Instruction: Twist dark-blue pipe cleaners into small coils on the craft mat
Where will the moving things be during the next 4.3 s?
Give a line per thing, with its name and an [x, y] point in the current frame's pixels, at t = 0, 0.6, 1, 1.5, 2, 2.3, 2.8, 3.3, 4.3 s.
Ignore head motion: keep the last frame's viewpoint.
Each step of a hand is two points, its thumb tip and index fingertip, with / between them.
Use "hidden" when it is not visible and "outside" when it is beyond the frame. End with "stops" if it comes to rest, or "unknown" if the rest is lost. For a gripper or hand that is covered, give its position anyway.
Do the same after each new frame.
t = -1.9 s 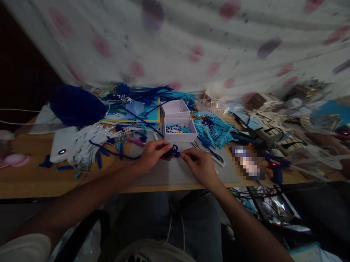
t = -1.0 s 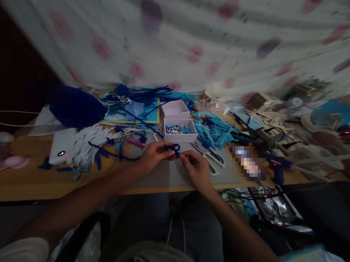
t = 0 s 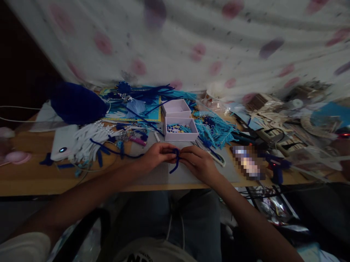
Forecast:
dark-blue looped pipe cleaner with tail: [177, 161] [207, 171] [211, 166] [214, 161] [217, 156] stops
long dark-blue pipe cleaner: [156, 108] [156, 108] [156, 108] [156, 107] [160, 87] [150, 93] [161, 175] [183, 173] [156, 142]
left hand: [179, 157]/[179, 150] [174, 145]/[176, 152] [178, 152]/[178, 162] [161, 118]/[160, 117] [157, 96]/[155, 101] [176, 143]/[176, 143] [158, 149]/[162, 150] [185, 186]/[186, 184] [195, 179]/[194, 181]
right hand: [182, 160]/[177, 157] [209, 178]/[209, 167] unknown

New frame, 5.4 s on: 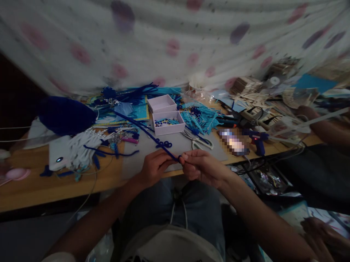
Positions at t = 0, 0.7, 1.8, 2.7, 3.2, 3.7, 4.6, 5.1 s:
long dark-blue pipe cleaner: [150, 135] [163, 118] [179, 126] [167, 131] [170, 134] [155, 123] [150, 138] [170, 143]
left hand: [176, 161]/[179, 162] [177, 165]/[179, 166] [182, 175]/[178, 172] [179, 165]/[176, 165] [178, 163]/[175, 162] [178, 163]/[174, 163] [176, 169]/[180, 164] [172, 172]/[179, 164]
right hand: [182, 158]/[184, 163] [178, 160]/[182, 170] [186, 178]/[181, 182] [181, 164]/[181, 172] [180, 159]/[181, 168] [177, 160]/[180, 169] [181, 160]/[182, 167] [177, 163]/[178, 172]

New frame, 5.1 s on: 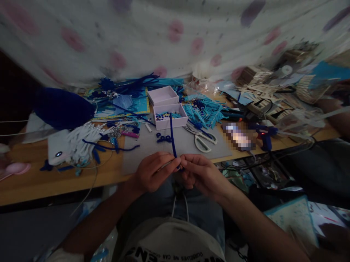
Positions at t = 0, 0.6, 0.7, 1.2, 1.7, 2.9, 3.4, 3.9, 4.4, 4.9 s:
long dark-blue pipe cleaner: [172, 138] [164, 133] [162, 126] [163, 169] [152, 168] [146, 160] [157, 160] [154, 169] [160, 166] [198, 133]
left hand: [174, 169]/[182, 160] [173, 159]/[180, 154] [174, 157]/[179, 152] [182, 150]/[178, 159] [172, 145]/[172, 144] [174, 139]/[173, 145] [173, 133]/[173, 138] [177, 146]/[174, 149] [174, 138]/[171, 143] [175, 141]/[176, 137]
right hand: [180, 159]/[180, 169] [180, 155]/[178, 156] [179, 154]/[178, 155] [185, 153]/[179, 157] [169, 144]/[173, 146] [172, 139]/[173, 140] [170, 129]/[171, 130] [171, 139]/[167, 146] [176, 143]/[169, 140] [177, 139]/[178, 139]

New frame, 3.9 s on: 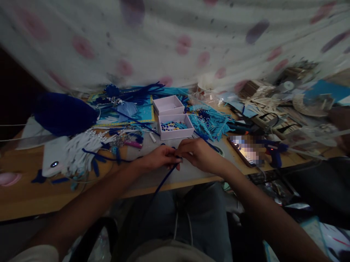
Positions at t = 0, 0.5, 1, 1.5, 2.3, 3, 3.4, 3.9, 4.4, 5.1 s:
long dark-blue pipe cleaner: [159, 187] [165, 183] [207, 148] [203, 145] [205, 153] [202, 141] [203, 138] [204, 142] [203, 141] [192, 124]
left hand: [185, 162]/[181, 164] [182, 152]/[178, 157] [182, 155]/[183, 151] [181, 147]/[177, 153] [183, 152]/[179, 154] [177, 143]/[175, 145] [179, 146]/[177, 145] [179, 145]/[176, 145] [178, 145]/[173, 147] [178, 144]/[173, 146]
right hand: [179, 154]/[174, 161] [184, 158]/[176, 154] [185, 153]/[185, 153] [181, 151]/[181, 153] [180, 148]/[179, 150] [178, 142]/[179, 146] [178, 142]/[179, 146] [180, 141]/[178, 146] [188, 154]/[181, 144] [182, 149]/[179, 147]

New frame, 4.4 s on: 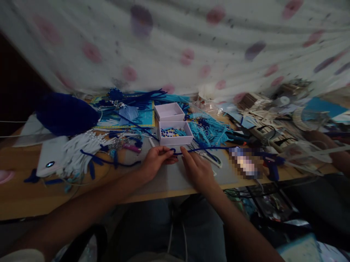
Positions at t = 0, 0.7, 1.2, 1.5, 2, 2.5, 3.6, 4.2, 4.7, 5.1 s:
long dark-blue pipe cleaner: [202, 149] [192, 132] [171, 128] [168, 156] [161, 150] [162, 151] [175, 148] [178, 143] [176, 140] [173, 139]
left hand: [178, 151]/[173, 153] [177, 151]/[173, 153] [177, 151]/[175, 150] [179, 153]/[178, 149] [178, 147]/[176, 151] [179, 153]/[176, 153] [178, 151]/[172, 151] [182, 146]/[177, 145] [180, 143]/[175, 142] [180, 143]/[174, 140]
right hand: [186, 161]/[180, 151] [181, 155]/[178, 154] [179, 156]/[177, 158] [180, 156]/[177, 158] [181, 152]/[179, 155] [180, 153]/[176, 156] [176, 154]/[173, 157] [184, 152]/[179, 153] [185, 146]/[179, 149] [184, 147]/[176, 148]

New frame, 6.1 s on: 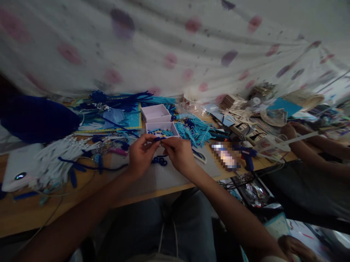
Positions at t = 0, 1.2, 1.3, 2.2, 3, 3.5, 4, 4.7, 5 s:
long dark-blue pipe cleaner: [159, 140] [162, 142] [163, 143] [157, 133] [163, 139] [168, 161] [176, 162] [164, 144] [161, 145]
left hand: [161, 142]/[156, 139] [163, 145]/[160, 139] [164, 147]/[162, 141] [167, 148]/[166, 145] [163, 146]/[165, 144] [162, 148]/[165, 147] [166, 154]/[170, 152] [165, 145]/[163, 143] [162, 142]/[159, 144]
right hand: [163, 144]/[158, 147] [163, 146]/[162, 144] [163, 148]/[162, 146] [166, 147]/[167, 147] [165, 147]/[166, 144] [163, 144]/[164, 142] [158, 145]/[159, 144] [162, 148]/[165, 154] [161, 149]/[164, 153]

